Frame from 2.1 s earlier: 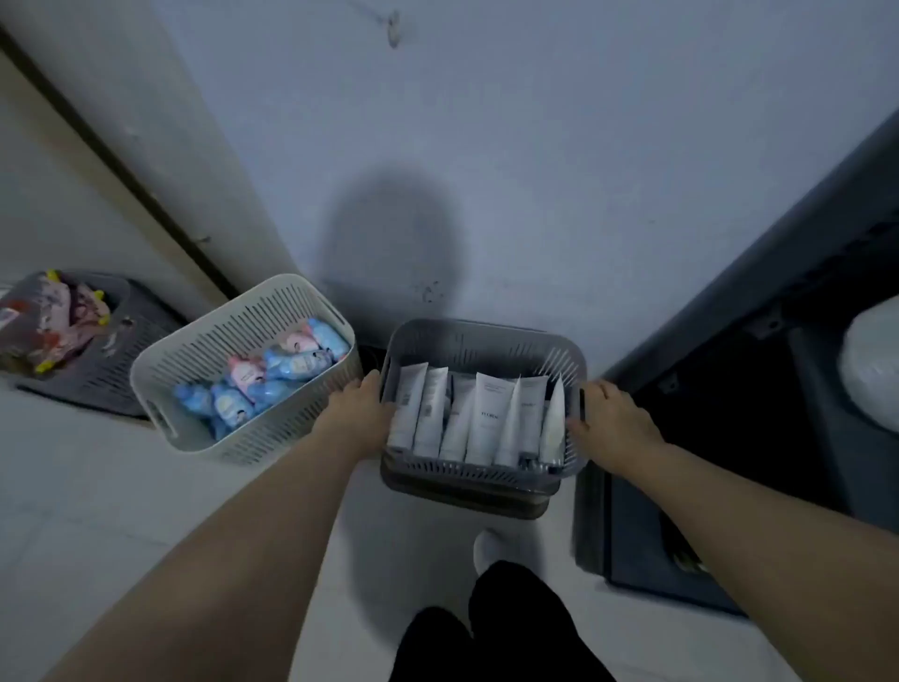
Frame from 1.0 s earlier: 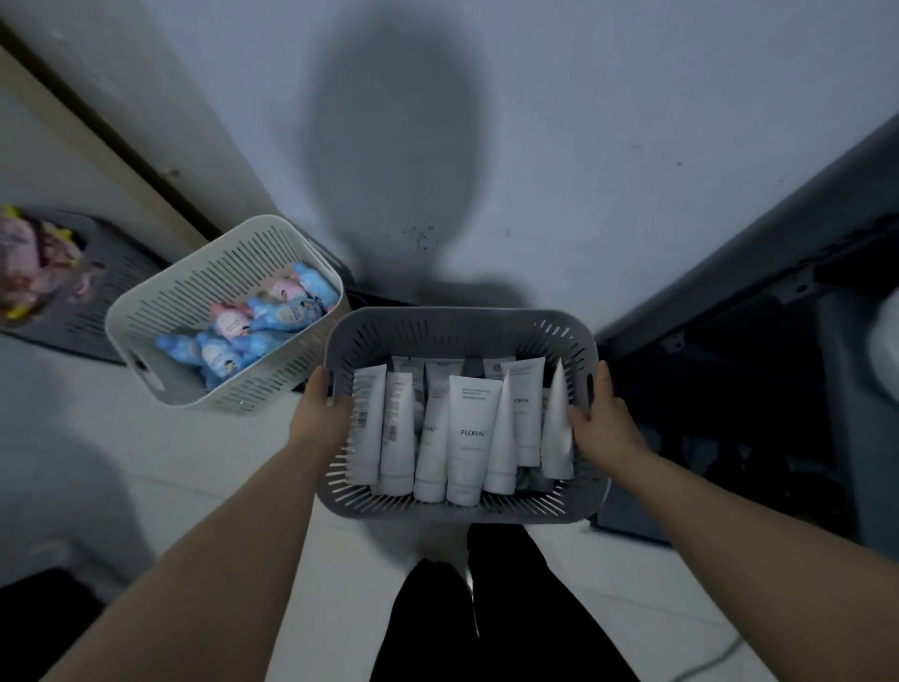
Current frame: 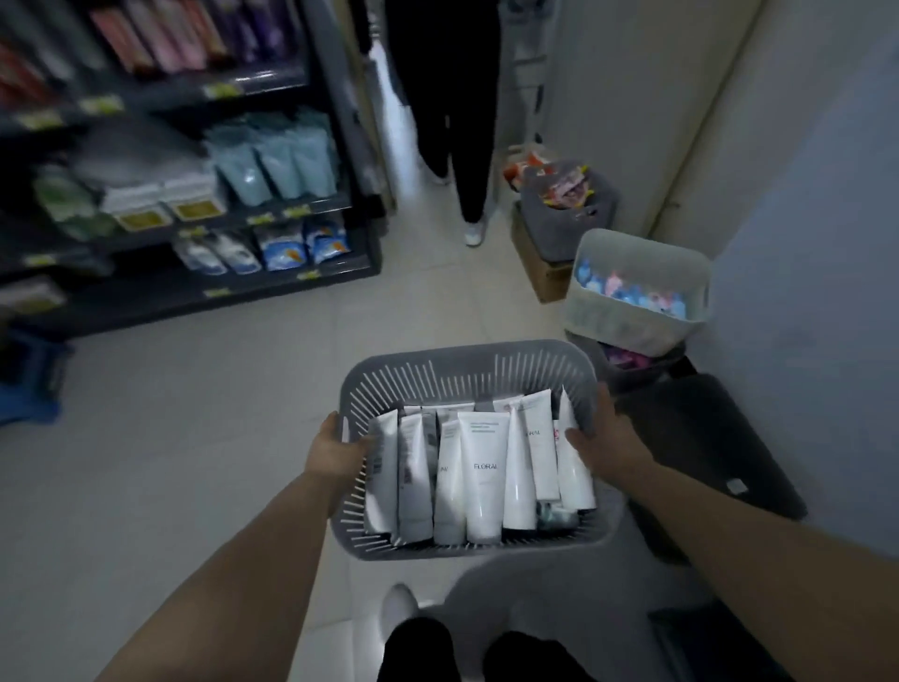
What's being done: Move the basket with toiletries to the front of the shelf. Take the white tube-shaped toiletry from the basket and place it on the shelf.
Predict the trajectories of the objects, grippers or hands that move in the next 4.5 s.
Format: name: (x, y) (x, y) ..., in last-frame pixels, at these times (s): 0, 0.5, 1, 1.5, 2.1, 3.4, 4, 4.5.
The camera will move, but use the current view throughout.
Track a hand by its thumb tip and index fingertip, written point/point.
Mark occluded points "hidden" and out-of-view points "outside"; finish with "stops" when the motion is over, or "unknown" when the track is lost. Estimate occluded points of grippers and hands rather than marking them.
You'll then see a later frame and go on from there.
gray slotted plastic basket: (476, 450) (138, 613) outside outside hidden hidden hidden hidden
left hand: (379, 432)/(366, 419) outside outside unknown
right hand: (564, 427)/(600, 382) (161, 537)/(187, 459) outside outside unknown

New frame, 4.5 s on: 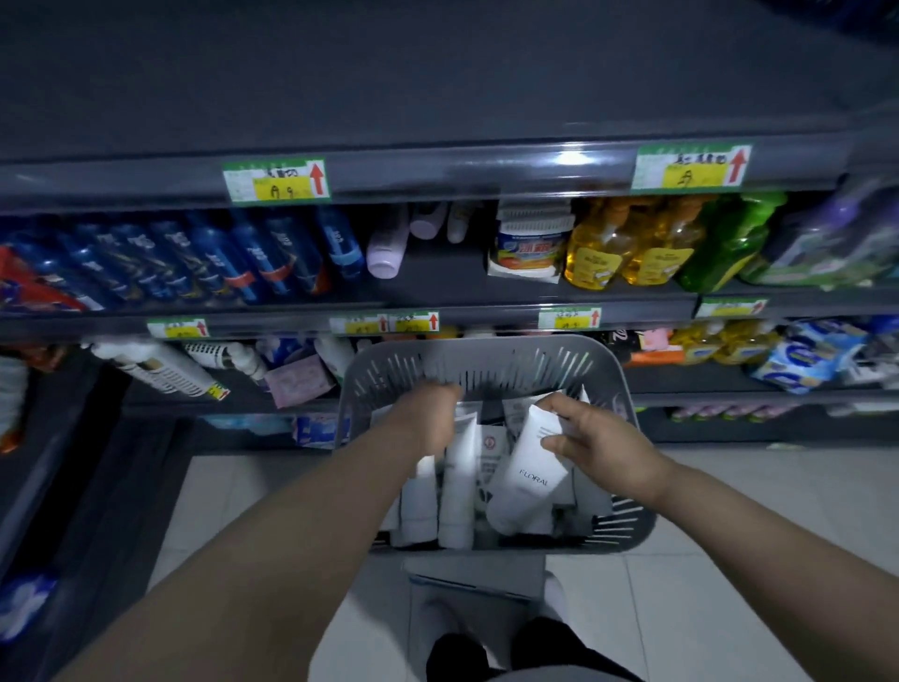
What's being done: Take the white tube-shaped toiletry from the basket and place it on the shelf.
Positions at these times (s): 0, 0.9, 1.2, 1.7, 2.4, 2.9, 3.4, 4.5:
white Floral tube: (530, 471) (516, 436) (451, 395) (225, 317) outside outside outside outside
white Floral tube: (459, 478) (432, 430) (318, 385) outside outside outside outside outside
left hand: (434, 416)/(451, 405) (418, 393)/(416, 401) (267, 350)/(272, 356) outside outside outside outside outside
right hand: (543, 440)/(533, 410) (516, 417)/(517, 405) (427, 372)/(425, 353) (52, 253)/(82, 200) outside outside outside outside

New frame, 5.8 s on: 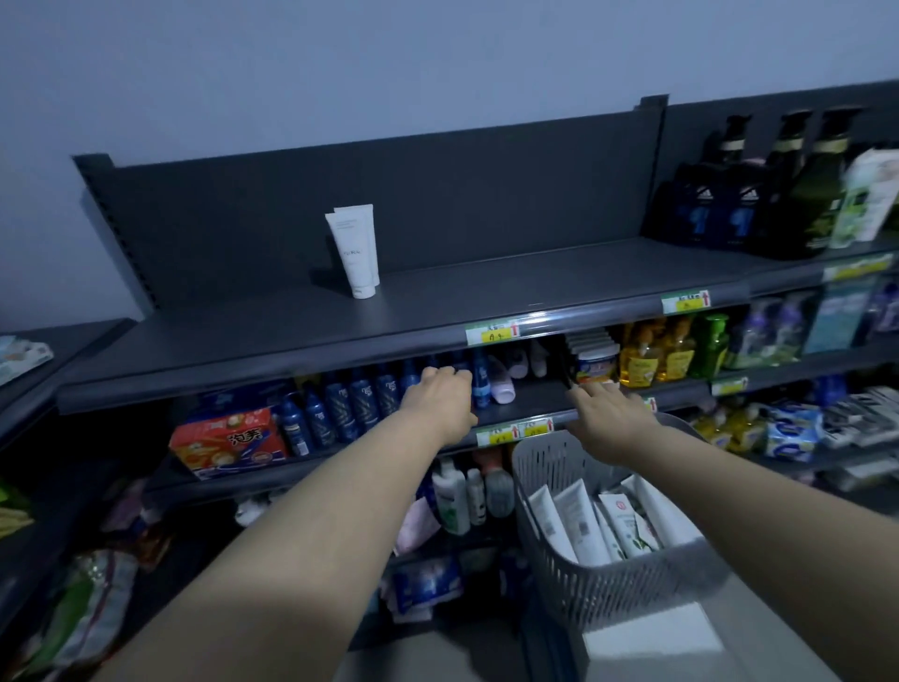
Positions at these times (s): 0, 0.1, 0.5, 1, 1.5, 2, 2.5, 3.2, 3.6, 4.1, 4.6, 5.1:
white Floral tube: (582, 523) (582, 523) (582, 523) (582, 523) (595, 546) (596, 498) (592, 495) (454, 421) (349, 374) (339, 260) (359, 271) (351, 269)
white Floral tube: hidden hidden hidden (668, 519) (668, 519) (664, 522) (655, 507) (530, 429) (443, 366) (413, 262) (411, 266) (362, 275)
left hand: (474, 414)/(463, 377) (490, 419)/(479, 383) (557, 441)/(541, 414) (566, 481)/(557, 480) (585, 492)/(575, 488) (576, 464)/(584, 465) (574, 458)/(577, 457) (435, 384)/(441, 377) (320, 330)/(335, 317) (312, 219)/(327, 211) (333, 228)/(351, 223) (295, 221)/(297, 209)
right hand: (565, 419)/(571, 393) (581, 426)/(586, 401) (639, 455)/(636, 433) (669, 468)/(658, 455) (678, 487)/(659, 470) (637, 481)/(640, 466) (637, 466)/(631, 464) (519, 388)/(512, 386) (452, 318)/(440, 309) (423, 215)/(407, 209) (418, 220)/(403, 218) (364, 231)/(351, 227)

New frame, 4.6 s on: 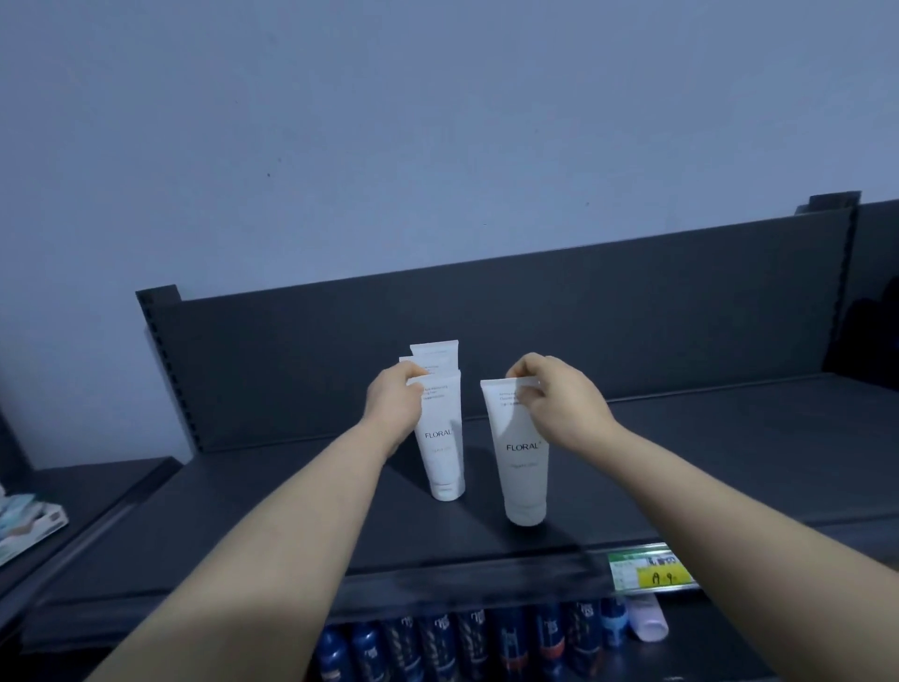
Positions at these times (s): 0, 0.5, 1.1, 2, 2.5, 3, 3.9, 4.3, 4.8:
white Floral tube: (520, 450) (446, 456) (445, 475) stops
left hand: (410, 388)/(434, 379) (361, 385)/(366, 365) (371, 440)/(357, 415) outside/(619, 642) outside outside outside outside outside
right hand: (534, 387)/(512, 385) (454, 400)/(435, 393) (478, 440)/(493, 392) outside outside outside outside outside outside

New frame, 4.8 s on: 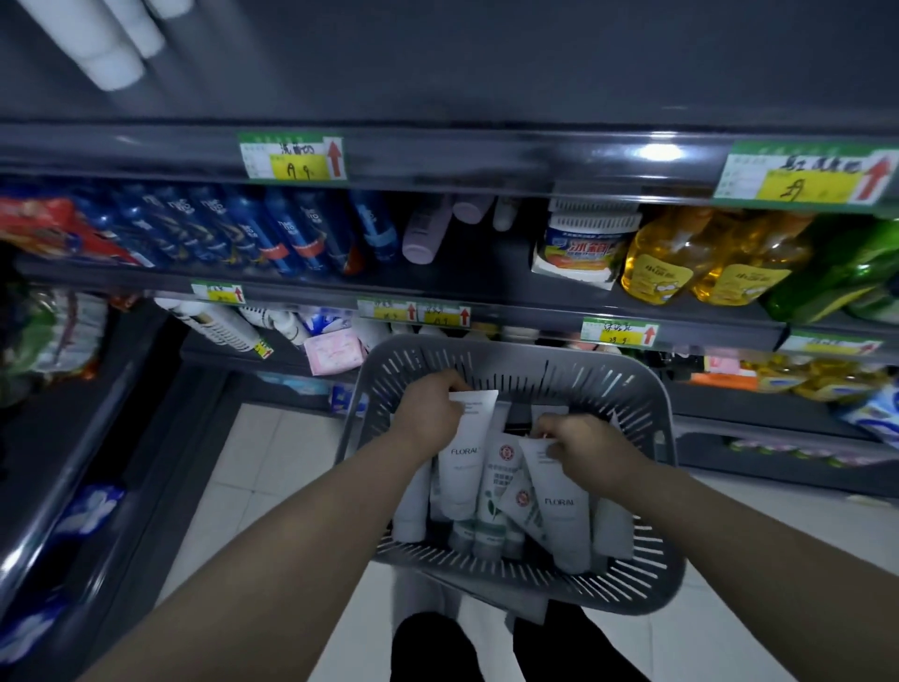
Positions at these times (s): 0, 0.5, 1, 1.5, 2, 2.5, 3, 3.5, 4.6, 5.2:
white Floral tube: (465, 453) (351, 363) (37, 73) outside outside outside outside stops
white Floral tube: (559, 502) (446, 438) (242, 243) outside outside outside outside outside stops
left hand: (449, 401)/(460, 398) (332, 305)/(354, 292) outside outside outside outside outside outside (416, 417)/(419, 425) (490, 420)/(488, 404)
right hand: (553, 441)/(535, 433) (471, 391)/(448, 365) (257, 102)/(205, 42) outside outside outside outside outside (550, 478)/(548, 441) (565, 481)/(609, 422)

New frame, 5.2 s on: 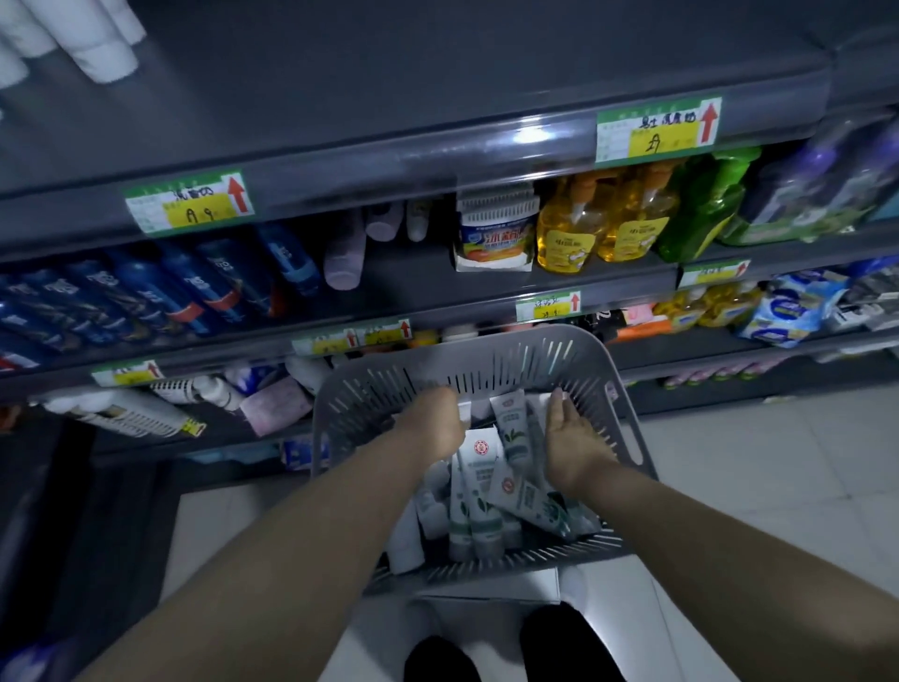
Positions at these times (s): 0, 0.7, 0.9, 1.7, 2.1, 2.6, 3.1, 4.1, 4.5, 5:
white Floral tube: (403, 532) (403, 532) (403, 532) (399, 512) (397, 517) (396, 507) (383, 474) outside outside outside
white Floral tube: (573, 471) (556, 477) (552, 486) (557, 483) (547, 484) (470, 501) (468, 519) outside outside outside
left hand: (456, 420)/(450, 406) (436, 438)/(436, 439) (429, 443)/(435, 442) (389, 456)/(388, 433) (394, 442)/(397, 433) (379, 446)/(387, 445) (380, 425)/(383, 420) outside outside outside
right hand: (541, 456)/(564, 389) (542, 434)/(548, 395) (521, 420)/(509, 400) (537, 455)/(511, 403) (529, 436)/(517, 424) (460, 451)/(463, 435) (470, 458)/(466, 448) outside outside outside

